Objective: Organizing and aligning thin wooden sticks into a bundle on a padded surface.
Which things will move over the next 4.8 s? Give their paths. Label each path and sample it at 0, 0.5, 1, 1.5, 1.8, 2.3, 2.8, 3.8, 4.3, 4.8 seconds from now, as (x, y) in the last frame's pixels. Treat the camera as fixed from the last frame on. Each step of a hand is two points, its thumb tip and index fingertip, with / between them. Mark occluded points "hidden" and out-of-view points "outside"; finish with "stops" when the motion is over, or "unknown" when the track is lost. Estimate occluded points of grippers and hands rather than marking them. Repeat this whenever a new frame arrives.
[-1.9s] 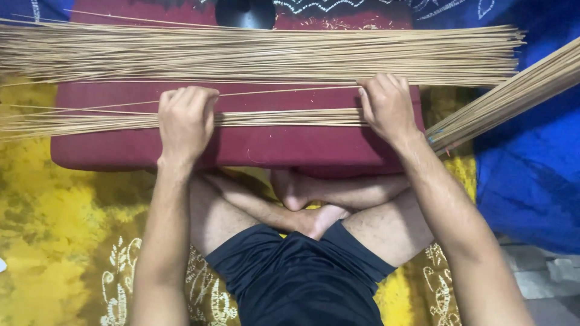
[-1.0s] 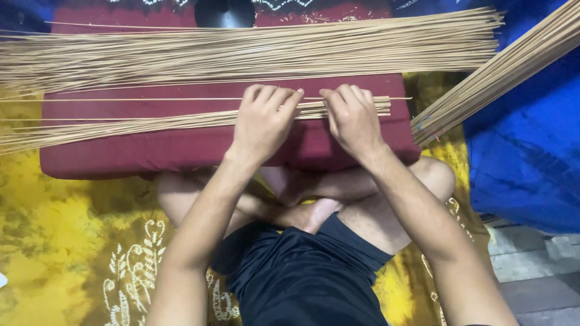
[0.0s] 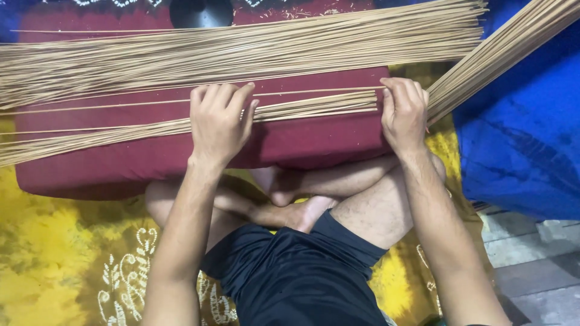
small bundle of thin wooden sticks: (181, 127) (189, 125) (191, 124) (192, 124) (193, 124) (195, 124) stops
left hand: (255, 100)/(253, 86) (248, 108)/(249, 109) (249, 112)/(250, 115) (249, 115)/(250, 117) (249, 116)/(251, 116) (252, 116)/(253, 114) stops
right hand: (386, 89)/(380, 83) (377, 98)/(377, 90) (381, 105)/(379, 98) (380, 105)/(378, 98) (379, 106)/(376, 100) (380, 108)/(380, 95) (381, 109)/(384, 94) (380, 111)/(388, 90) (382, 111)/(390, 92) (384, 110)/(393, 93)

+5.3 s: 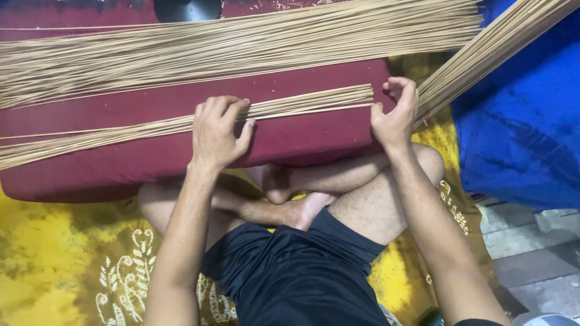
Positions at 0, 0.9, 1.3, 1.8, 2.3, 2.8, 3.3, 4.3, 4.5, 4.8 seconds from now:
small bundle of thin wooden sticks: (184, 124) (173, 131) (172, 133) (143, 128) (143, 128) (143, 128) (143, 128) (160, 131) (165, 128) (175, 125)
thin wooden stick: hidden hidden hidden hidden (220, 79) (216, 79) (192, 99) hidden hidden hidden
left hand: (252, 121)/(247, 105) (222, 126)/(226, 118) (221, 126)/(225, 114) (220, 115)/(219, 94) (210, 70)/(207, 70) (196, 66)/(199, 65) (169, 109)/(179, 103) (271, 108)/(273, 104) (274, 107)/(275, 108) (274, 105)/(271, 100)
right hand: (379, 105)/(390, 82) (358, 106)/(350, 92) (359, 106)/(356, 83) (349, 85)/(348, 64) (283, 78)/(281, 64) (283, 75)/(281, 54) (324, 78)/(322, 73) (312, 101)/(309, 95) (329, 102)/(326, 95) (366, 91)/(364, 83)

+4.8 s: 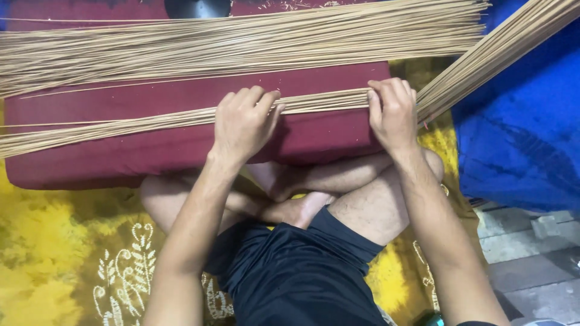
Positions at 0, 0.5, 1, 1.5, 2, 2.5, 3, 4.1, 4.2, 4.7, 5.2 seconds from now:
thin wooden stick: hidden hidden hidden hidden hidden hidden hidden (217, 74) (205, 77) (219, 98) (192, 100)
left hand: (279, 103)/(277, 98) (237, 105)/(240, 102) (235, 104)/(237, 102) (235, 106)/(234, 105) (239, 108)/(237, 108) (240, 109)/(236, 108) (225, 102)/(224, 102) (190, 81)/(201, 79) (186, 77)/(192, 81) (247, 96)/(258, 91) (216, 98)/(224, 95)
right hand: (370, 93)/(368, 85) (380, 89)/(379, 83) (382, 96)/(381, 87) (379, 100)/(375, 90) (379, 101)/(378, 86) (378, 103)/(379, 85) (374, 90)/(378, 71) (267, 72)/(263, 65) (288, 71)/(283, 64) (294, 90)/(291, 84) (339, 90)/(337, 83)

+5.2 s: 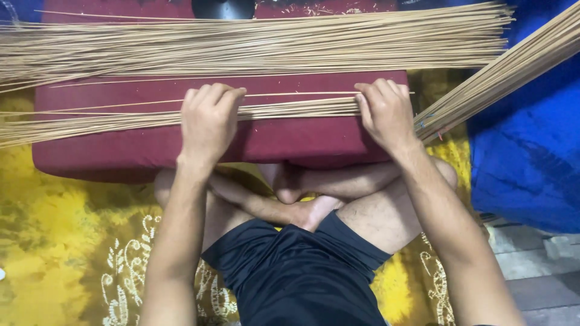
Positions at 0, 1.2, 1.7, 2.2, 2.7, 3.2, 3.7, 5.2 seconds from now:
left hand: (237, 97)/(244, 95) (264, 105)/(265, 106) (261, 105)/(262, 106) (258, 107)/(257, 110) (258, 108)/(258, 109) (259, 108)/(259, 108) (259, 109)/(259, 109) (229, 71)/(231, 62)
right hand: (357, 96)/(355, 89) (401, 97)/(402, 91) (399, 108)/(400, 95) (397, 110)/(395, 98) (397, 110)/(394, 98) (396, 111)/(398, 94) (397, 112)/(400, 95) (292, 76)/(288, 64)

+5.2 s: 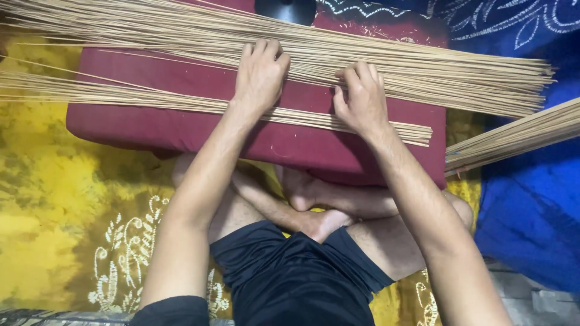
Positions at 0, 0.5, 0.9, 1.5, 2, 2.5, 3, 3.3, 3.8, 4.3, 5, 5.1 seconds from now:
thin wooden stick: (292, 80) (295, 80) (283, 98) (264, 103) (258, 100) (262, 105) hidden hidden hidden hidden hidden hidden
left hand: (276, 71)/(281, 62) (273, 78)/(288, 78) (304, 102)/(317, 103) (322, 112)/(329, 112) (341, 113)/(348, 116) (313, 112)/(321, 111) (303, 117)/(305, 120) (301, 114)/(302, 117) (303, 117)/(304, 119) (303, 117)/(304, 118) (302, 118)/(304, 107) (302, 118)/(304, 107)
right hand: (340, 89)/(339, 77) (368, 95)/(368, 90) (375, 112)/(373, 107) (385, 124)/(385, 117) (421, 134)/(418, 126) (446, 135)/(449, 126) (433, 141)/(440, 133) (433, 141)/(436, 138) (434, 142)/(436, 137) (434, 144)/(438, 137) stops

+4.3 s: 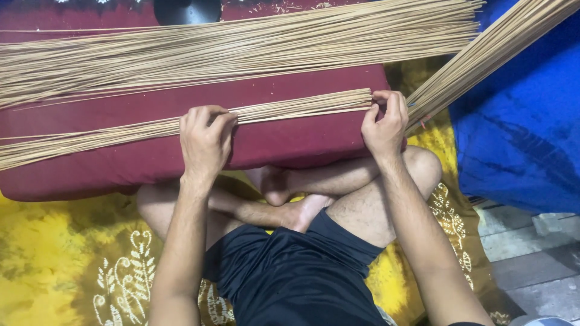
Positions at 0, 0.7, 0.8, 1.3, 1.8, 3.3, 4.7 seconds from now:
left hand: (234, 118)/(234, 119) (234, 119)/(231, 108) (234, 119)/(232, 108) (217, 124)/(215, 109) (206, 127)/(209, 116) (243, 122)/(245, 108) (243, 123)/(244, 108)
right hand: (376, 106)/(375, 97) (376, 106)/(377, 95) (376, 107)/(377, 95) (351, 109)/(353, 84) (345, 110)/(340, 89) (378, 107)/(382, 77) (388, 108)/(397, 83)

